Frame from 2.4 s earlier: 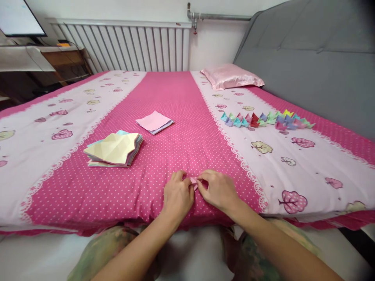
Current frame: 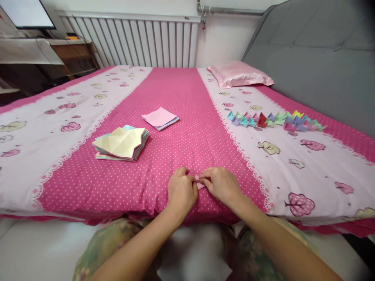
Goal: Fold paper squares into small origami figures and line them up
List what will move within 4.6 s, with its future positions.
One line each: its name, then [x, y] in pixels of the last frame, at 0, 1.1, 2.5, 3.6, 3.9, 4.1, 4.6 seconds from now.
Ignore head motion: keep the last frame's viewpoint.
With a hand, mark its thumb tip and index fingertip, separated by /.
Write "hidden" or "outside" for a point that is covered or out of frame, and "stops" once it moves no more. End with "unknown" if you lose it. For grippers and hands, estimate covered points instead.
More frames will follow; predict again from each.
left hand: [194, 181]/[196, 182] [189, 182]/[188, 186] [194, 182]/[190, 184] [194, 180]/[192, 183] stops

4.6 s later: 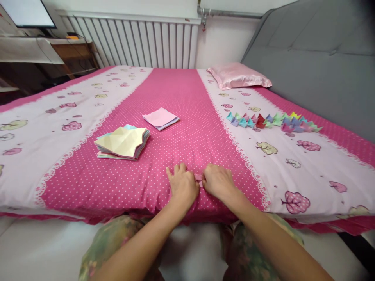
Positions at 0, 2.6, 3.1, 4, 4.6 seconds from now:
small pink origami figure: [199, 180] [281, 122] [272, 127] stops
left hand: [195, 181]/[193, 180] [166, 164]/[164, 157] [168, 162]/[168, 157] [165, 125]/[159, 120] [160, 124]/[158, 123]
right hand: [206, 177]/[206, 178] [284, 119]/[288, 111] [220, 106]/[221, 98] [206, 122]/[206, 118] [206, 121]/[206, 118]

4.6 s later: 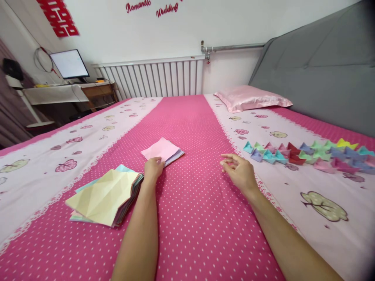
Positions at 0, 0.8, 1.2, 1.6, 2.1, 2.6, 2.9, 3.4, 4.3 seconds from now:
pink paper square: [161, 150] [160, 149] [184, 134] [224, 171] [222, 172] [217, 177] [213, 179] [219, 180] [213, 174]
left hand: [163, 162]/[161, 158] [161, 158]/[161, 160] [181, 148]/[183, 145] [216, 183]/[215, 190] [218, 184]/[219, 169] [217, 180]/[207, 166] [208, 176]/[196, 163] [207, 175]/[196, 166] [196, 159]/[198, 148]
right hand: [222, 162]/[221, 156] [223, 161]/[222, 156] [234, 154]/[233, 148] [257, 143]/[258, 136] [207, 175]/[203, 161] [209, 173]/[210, 162] [216, 169]/[221, 160] [229, 167]/[231, 156] [227, 170]/[226, 162]

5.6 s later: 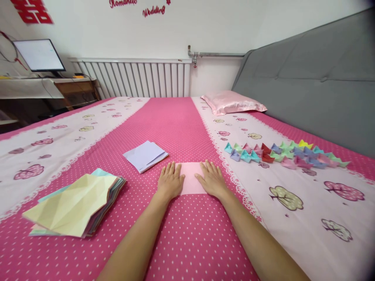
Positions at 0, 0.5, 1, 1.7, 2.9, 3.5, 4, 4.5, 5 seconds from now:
pink paper square: [191, 178] [195, 178] [194, 175] [193, 165] [189, 153] [192, 155] [187, 156] [186, 157] [188, 166]
left hand: [183, 174]/[179, 164] [172, 180]/[178, 164] [180, 181]/[187, 167] [181, 169]/[183, 161] [179, 165]/[180, 163] [181, 159]/[167, 146] [185, 160]/[186, 160] [179, 157]/[184, 157] [186, 161]/[195, 163]
right hand: [197, 173]/[202, 162] [214, 169]/[209, 163] [207, 173]/[201, 167] [216, 170]/[202, 157] [203, 163]/[201, 160] [203, 160]/[214, 150] [197, 162]/[198, 157] [196, 163]/[195, 159] [193, 165]/[189, 164]

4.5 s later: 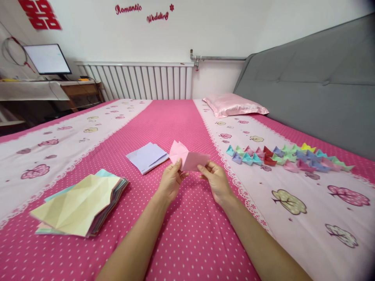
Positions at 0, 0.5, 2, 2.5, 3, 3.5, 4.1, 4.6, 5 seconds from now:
pink paper square: [188, 158] [191, 168] [194, 170] [197, 169] [195, 163] [198, 166] [202, 170] [204, 168] [195, 164]
left hand: [182, 159]/[186, 159] [189, 163]/[198, 165] [195, 169]/[200, 168] [192, 167]/[194, 173] [187, 163]/[192, 169] [200, 176]/[199, 181] [204, 184]/[204, 185] [201, 178]/[202, 181] [190, 167]/[187, 169]
right hand: [198, 165]/[197, 161] [196, 167]/[192, 166] [199, 164]/[197, 157] [200, 164]/[198, 165] [198, 165]/[198, 161] [205, 161]/[205, 168] [208, 159]/[209, 160] [211, 158]/[212, 160] [201, 166]/[202, 162]

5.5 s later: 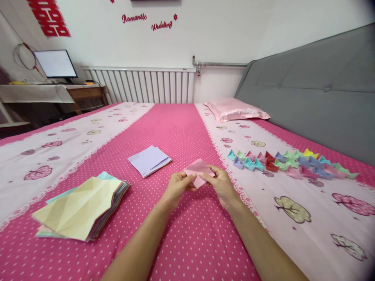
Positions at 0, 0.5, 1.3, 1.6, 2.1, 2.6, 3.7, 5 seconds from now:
pink paper square: [199, 172] [194, 175] [192, 176] [193, 175] [195, 177] [196, 175] [192, 176] [198, 182]
left hand: [198, 175]/[199, 177] [186, 169]/[194, 171] [189, 168]/[198, 169] [190, 167]/[197, 168] [196, 172]/[203, 175] [191, 168]/[195, 174] [191, 171]/[192, 174] unknown
right hand: [201, 173]/[199, 168] [203, 174]/[193, 170] [196, 178]/[191, 173] [198, 174]/[198, 170] [199, 173]/[197, 173] [204, 169]/[201, 170] [197, 177]/[196, 167] [200, 173]/[199, 172]

